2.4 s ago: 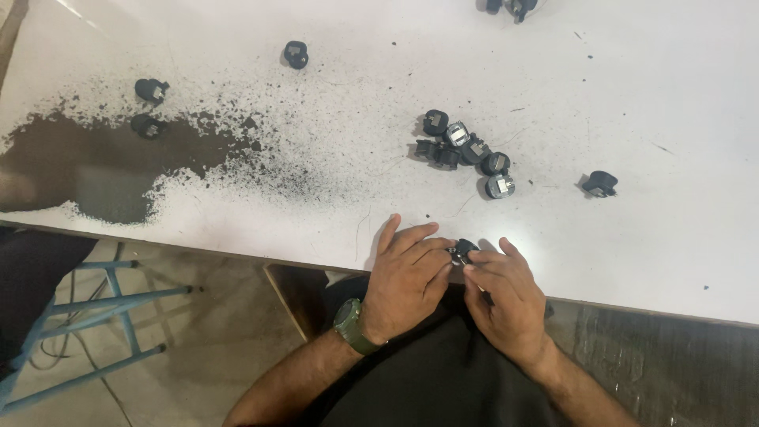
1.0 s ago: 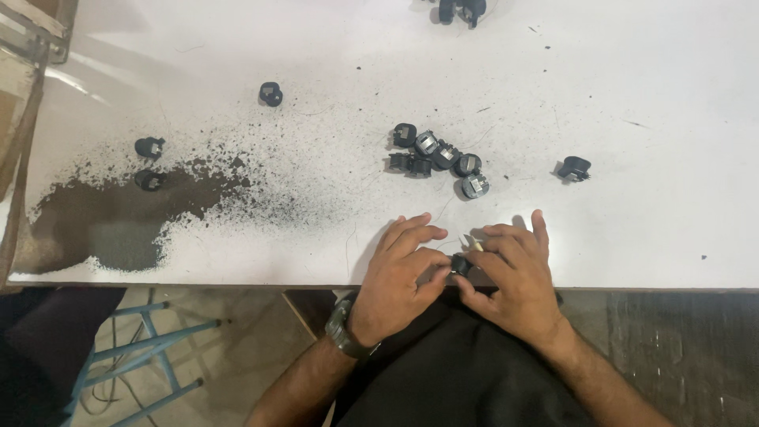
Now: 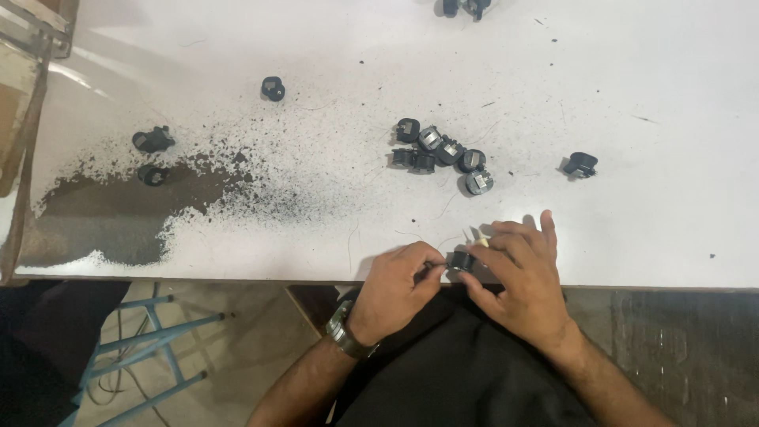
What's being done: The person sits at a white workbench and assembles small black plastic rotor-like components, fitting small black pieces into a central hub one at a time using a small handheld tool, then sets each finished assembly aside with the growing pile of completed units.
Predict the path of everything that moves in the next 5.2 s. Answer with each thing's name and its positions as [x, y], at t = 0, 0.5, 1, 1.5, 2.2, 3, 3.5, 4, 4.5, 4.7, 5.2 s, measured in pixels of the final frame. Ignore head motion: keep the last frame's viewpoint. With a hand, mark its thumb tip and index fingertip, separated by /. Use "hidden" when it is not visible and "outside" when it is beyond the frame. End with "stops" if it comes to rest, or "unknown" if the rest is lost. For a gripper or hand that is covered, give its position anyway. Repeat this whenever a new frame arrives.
small thread snips: [479, 238] [482, 291] [484, 294] [536, 238] [492, 234] [491, 285] [490, 289] [484, 285] [487, 265] [488, 257] [490, 236]
black plastic coil bobbin: [459, 261] [460, 259] [463, 259] [593, 188] stops
black plastic coil bobbin: [478, 181] [478, 181] [478, 181] [479, 182] [479, 252] [471, 255] [473, 255] [471, 254] [469, 251] [467, 250] [473, 253]
left hand: [441, 269]/[439, 261] [450, 273]/[446, 266] [453, 274]/[449, 266] [492, 198]/[469, 170] [460, 263]/[471, 247] [460, 271]/[461, 262] [464, 270]/[464, 263] [459, 268]/[461, 261] [453, 267]/[457, 260] [448, 260]/[447, 252] [455, 247]/[457, 245]
right hand: [470, 278]/[474, 254] [473, 289]/[480, 280] [473, 284]/[477, 277] [539, 253]/[535, 241] [474, 269]/[485, 241] [484, 281]/[489, 275] [480, 283]/[486, 276] [478, 284]/[484, 283] [476, 274]/[474, 270] [479, 276]/[475, 269] [471, 270]/[483, 244]

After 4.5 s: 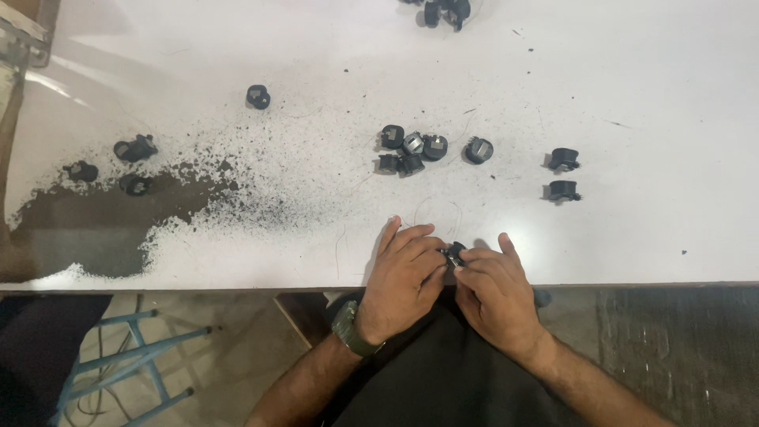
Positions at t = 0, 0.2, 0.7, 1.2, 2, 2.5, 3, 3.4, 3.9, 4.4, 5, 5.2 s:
small thread snips: [472, 267] [473, 259] [475, 240] [475, 238] [472, 240] [478, 291] [480, 292] [527, 243] [527, 236] [461, 224] [462, 235] [469, 235]
black plastic coil bobbin: [454, 254] [452, 253] [458, 256] [460, 257] [455, 259] [463, 262] [464, 262] [518, 220] [551, 190] stops
black plastic coil bobbin: [478, 151] [478, 151] [478, 151] [478, 151] [478, 151] [478, 151] [478, 151] [478, 151] [481, 195] [439, 250] [450, 258] [451, 256]
left hand: [439, 271]/[443, 264] [434, 264]/[433, 256] [441, 251]/[443, 249] [442, 264]/[443, 254] [435, 264]/[432, 261] [449, 271]/[439, 268] [450, 272]/[442, 270] [468, 237]/[450, 215] [468, 208]/[469, 187] [427, 272]/[430, 247] [437, 274]/[442, 262] [427, 280]/[429, 266]
right hand: [462, 277]/[460, 273] [465, 279]/[461, 272] [457, 273]/[468, 247] [457, 272]/[470, 251] [459, 275]/[470, 253] [471, 286]/[477, 280] [470, 286]/[476, 280] [518, 252]/[531, 244] [533, 252]/[529, 242] [451, 269]/[451, 232] [451, 276]/[458, 246] [454, 274]/[465, 248]

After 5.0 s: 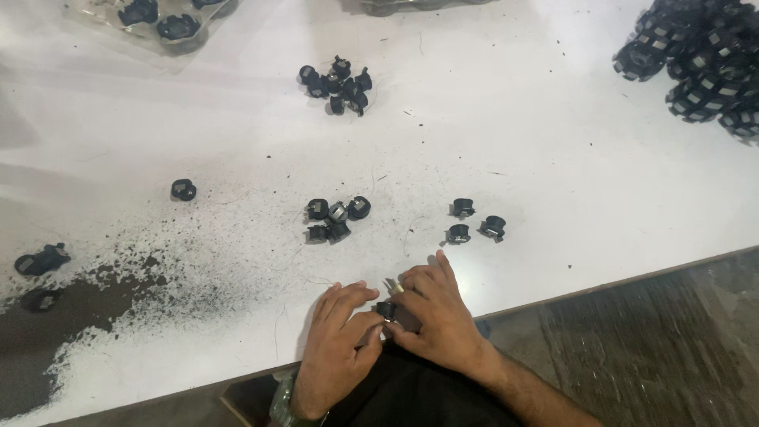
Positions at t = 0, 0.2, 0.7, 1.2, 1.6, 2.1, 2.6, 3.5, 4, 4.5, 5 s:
small thread snips: [394, 287] [400, 286] [403, 285] [418, 303] [408, 334] [409, 337] [405, 320] [399, 290] [400, 296] [399, 294] [413, 335]
left hand: [376, 330]/[379, 317] [369, 337]/[368, 323] [390, 328]/[394, 307] [376, 326]/[372, 318] [377, 328]/[374, 321] [378, 326]/[375, 322] [376, 326]/[375, 320] [370, 324]/[366, 316] [372, 328]/[369, 327] [367, 327]/[364, 320] [382, 328]/[374, 326]
right hand: [392, 328]/[392, 299] [394, 326]/[399, 299] [398, 324]/[400, 296] [406, 326]/[407, 313] [401, 335]/[400, 323] [399, 336]/[399, 325] [401, 335]/[398, 332] [390, 324]/[391, 297] [391, 331]/[393, 304] [395, 330]/[391, 302] [407, 335]/[408, 325]

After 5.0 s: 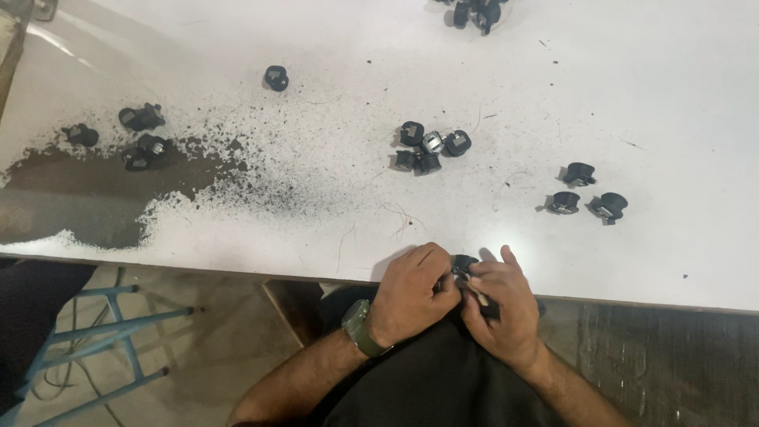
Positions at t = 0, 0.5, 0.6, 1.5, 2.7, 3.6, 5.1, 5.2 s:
small thread snips: [477, 293] [488, 290] [526, 253] [580, 228] [573, 227] [480, 241] [481, 282] [475, 292]
black plastic coil bobbin: [464, 266] [472, 263] [510, 230] [570, 172] stops
black plastic coil bobbin: [428, 163] [428, 163] [428, 163] [428, 163] [433, 165] [464, 261] stops
left hand: [447, 277]/[441, 272] [456, 280]/[452, 274] [465, 283]/[461, 274] [496, 346]/[494, 318] [433, 179]/[426, 150] [453, 280]/[463, 243] [447, 274]/[446, 259] [446, 274]/[446, 262]
right hand: [468, 291]/[476, 282] [485, 280]/[488, 268] [519, 253]/[527, 240] [574, 234]/[590, 226] [565, 236]/[575, 224] [469, 280]/[474, 249] [475, 289]/[481, 279] [469, 293]/[478, 282]

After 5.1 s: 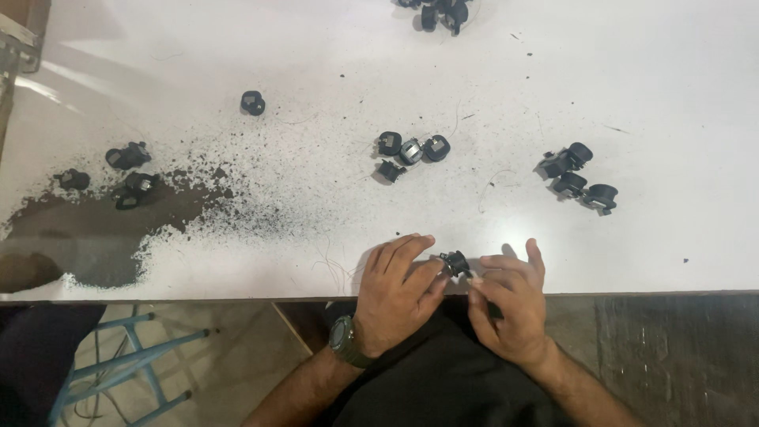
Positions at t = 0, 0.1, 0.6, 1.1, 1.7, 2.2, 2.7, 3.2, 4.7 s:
small thread snips: [477, 285] [471, 295] [472, 295] [470, 297] [470, 300] [472, 299] [476, 297] [471, 245] [484, 258]
left hand: [440, 279]/[437, 265] [440, 280]/[438, 268] [442, 282]/[442, 274] [443, 276]/[440, 270] [440, 276]/[439, 268] [440, 276]/[441, 265] [438, 275]/[436, 262] [432, 273]/[429, 262] [433, 280]/[427, 277]
right hand: [472, 291]/[475, 282] [466, 296]/[473, 285] [462, 289]/[467, 280] [461, 289]/[466, 283] [462, 289]/[463, 287] [464, 286]/[464, 285] [469, 287]/[471, 281] [452, 283]/[463, 252] [466, 287]/[470, 265]

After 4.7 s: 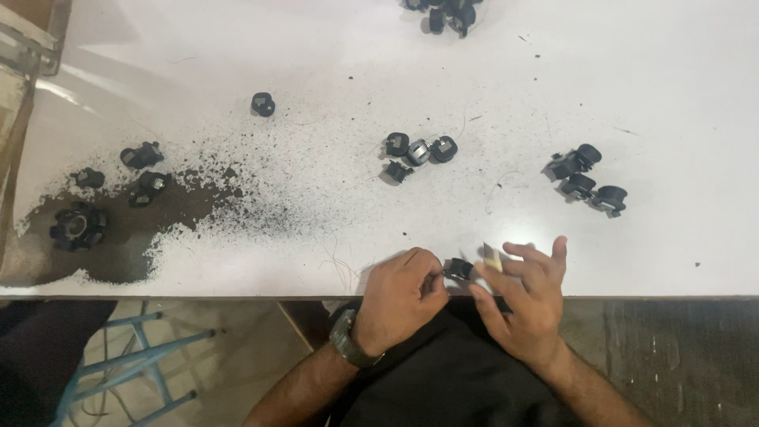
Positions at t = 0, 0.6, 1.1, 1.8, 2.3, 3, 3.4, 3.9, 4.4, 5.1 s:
small thread snips: [491, 260] [481, 297] [546, 234] [505, 243] [481, 242] [482, 292] [482, 295] [477, 293] [481, 294] [480, 242]
black plastic coil bobbin: [458, 270] [467, 268] [521, 205] [550, 174] stops
black plastic coil bobbin: [397, 172] [397, 172] [397, 172] [431, 247] [464, 259] [459, 260] [461, 260] [458, 260] [456, 259] [462, 262]
left hand: [440, 280]/[433, 278] [451, 281]/[443, 277] [420, 226]/[396, 211] [423, 261]/[445, 229] [450, 274]/[457, 257] [447, 276]/[445, 268] [458, 284]/[456, 275] [448, 274]/[446, 266] [443, 276]/[441, 261] [447, 273]/[449, 256]
right hand: [473, 289]/[477, 266] [472, 289]/[476, 281] [528, 243]/[540, 230] [505, 267]/[493, 251] [465, 278]/[472, 249] [471, 289]/[475, 275] [470, 288]/[474, 277] [470, 289]/[474, 285] [472, 284]/[467, 275] [472, 277]/[473, 251]

